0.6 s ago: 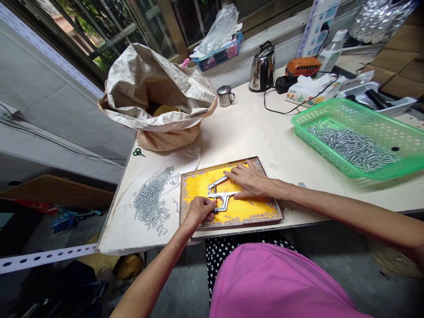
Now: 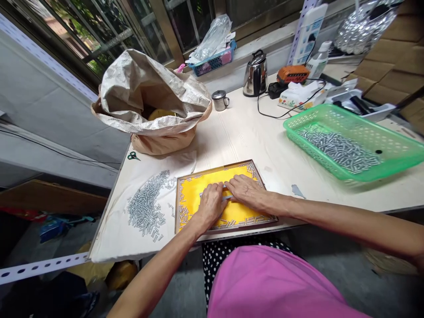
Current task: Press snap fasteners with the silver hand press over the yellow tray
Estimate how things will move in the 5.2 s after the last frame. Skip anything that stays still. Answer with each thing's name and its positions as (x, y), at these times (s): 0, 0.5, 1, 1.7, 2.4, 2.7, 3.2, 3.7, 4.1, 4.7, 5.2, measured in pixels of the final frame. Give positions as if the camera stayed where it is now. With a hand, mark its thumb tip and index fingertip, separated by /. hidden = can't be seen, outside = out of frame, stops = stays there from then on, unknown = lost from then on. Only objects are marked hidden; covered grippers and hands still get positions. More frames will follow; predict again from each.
silver hand press: (225, 193) (221, 200) (215, 200) (221, 201) (221, 205) (221, 204) (221, 204) (218, 196) (215, 193) stops
left hand: (223, 199)/(224, 187) (225, 192)/(223, 182) (205, 170)/(208, 168) (167, 189)/(170, 190) (171, 194)/(176, 196) (169, 191)/(173, 192) (214, 211)/(212, 215) (211, 206)/(211, 210) (207, 204)/(208, 207) stops
right hand: (231, 194)/(230, 189) (230, 195)/(224, 188) (233, 196)/(234, 199) (238, 202)/(239, 206) (237, 204)/(239, 208) (238, 202)/(240, 208) (239, 202)/(238, 206) (235, 195)/(234, 197) (232, 193)/(229, 195) (228, 197)/(221, 177) (227, 194)/(216, 172)

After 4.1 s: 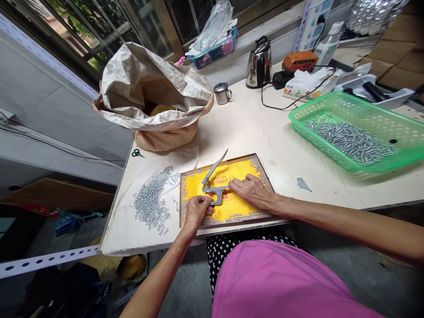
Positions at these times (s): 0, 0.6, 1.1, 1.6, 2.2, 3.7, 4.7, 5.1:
silver hand press: (218, 187) (219, 187) (219, 186) (219, 187) (222, 185) (224, 196) stops
left hand: (210, 198)/(212, 202) (211, 198)/(211, 202) (212, 197)/(212, 202) (211, 198)/(211, 203) (222, 192)/(219, 177) (175, 187)/(176, 191) (172, 202)/(174, 203) (171, 202)/(174, 207)
right hand: (236, 187)/(232, 189) (231, 191)/(224, 172) (230, 188)/(219, 167) (229, 190)/(222, 168) (226, 190)/(220, 174) (241, 175)/(247, 176) (233, 195)/(238, 193) (231, 201)/(234, 202)

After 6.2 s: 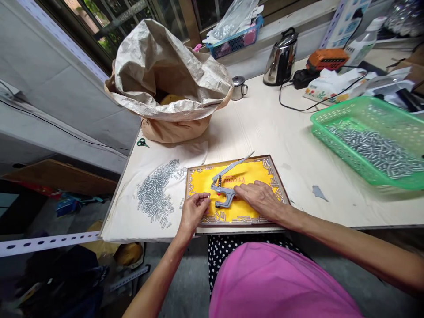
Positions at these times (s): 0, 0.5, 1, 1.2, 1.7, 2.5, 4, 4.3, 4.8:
left hand: (212, 198)/(210, 196) (220, 198)/(218, 202) (218, 201)/(218, 205) (218, 202)/(215, 206) (215, 201)/(216, 205) (220, 198)/(218, 202) (234, 194)/(234, 179) (233, 190)/(230, 188) (229, 192)/(228, 182)
right hand: (242, 194)/(237, 197) (241, 194)/(237, 195) (239, 195)/(236, 196) (239, 195)/(236, 196) (238, 193)/(234, 194) (238, 193)/(236, 194) (237, 194)/(232, 177) (241, 186)/(238, 187) (235, 196)/(235, 189)

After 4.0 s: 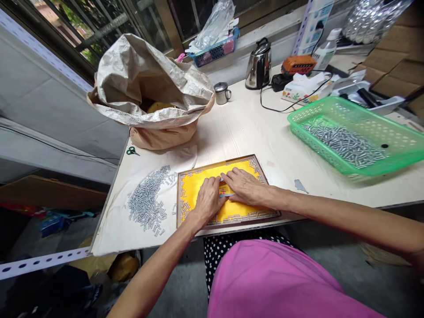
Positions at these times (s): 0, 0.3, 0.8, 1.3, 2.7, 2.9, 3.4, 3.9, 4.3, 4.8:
silver hand press: (222, 191) (222, 189) (216, 196) (214, 195) (233, 194) (231, 192) (220, 194) stops
left hand: (224, 195)/(222, 180) (223, 191)/(220, 190) (219, 193)/(218, 184) (208, 174)/(210, 177) (171, 208)/(174, 210) (170, 212)/(175, 214) (201, 203)/(202, 205) (212, 202)/(210, 208) (213, 202)/(211, 207) (216, 202)/(212, 208)
right hand: (226, 194)/(220, 178) (230, 186)/(227, 188) (225, 197)/(225, 190) (222, 196)/(224, 196) (248, 204)/(241, 197) (244, 201)/(239, 195) (234, 196)/(230, 194) (234, 195)/(226, 192) stops

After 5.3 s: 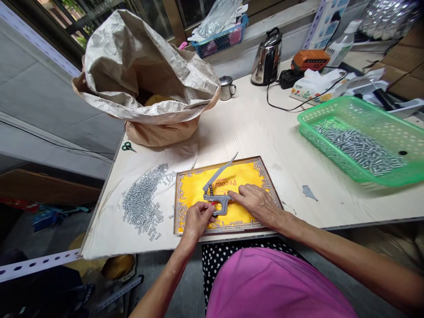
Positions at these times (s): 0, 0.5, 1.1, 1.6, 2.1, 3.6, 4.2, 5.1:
silver hand press: (222, 195) (223, 198) (224, 198) (224, 198) (230, 196) (222, 199) (222, 201) (221, 202)
left hand: (216, 206)/(214, 211) (215, 210)/(215, 216) (217, 211)/(214, 219) (216, 211)/(215, 219) (234, 206)/(231, 188) (226, 191)/(223, 185) (160, 192)/(164, 193) (149, 202)/(154, 203)
right hand: (237, 198)/(230, 195) (236, 199)/(230, 197) (237, 205)/(226, 178) (237, 203)/(228, 180) (236, 203)/(227, 184) (230, 203)/(231, 197) (233, 205)/(238, 204) (234, 206)/(237, 204)

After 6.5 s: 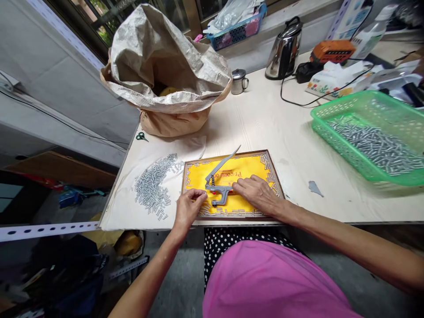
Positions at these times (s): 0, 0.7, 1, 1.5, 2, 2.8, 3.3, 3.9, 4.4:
silver hand press: (223, 186) (223, 189) (223, 190) (223, 189) (224, 189) (235, 182) (229, 182) (219, 189) (217, 188)
left hand: (206, 195)/(205, 196) (217, 198)/(214, 202) (215, 199)/(214, 203) (214, 200)/(214, 205) (215, 200)/(214, 204) (231, 189)/(232, 175) (228, 185)/(229, 175) (212, 196)/(207, 202) (219, 196)/(211, 203)
right hand: (237, 188)/(236, 191) (236, 190)/(234, 191) (237, 190)/(233, 192) (232, 198)/(229, 183) (234, 194)/(228, 168) (240, 192)/(239, 175) (235, 189)/(233, 173) (232, 191)/(232, 187) (232, 185)/(233, 187)

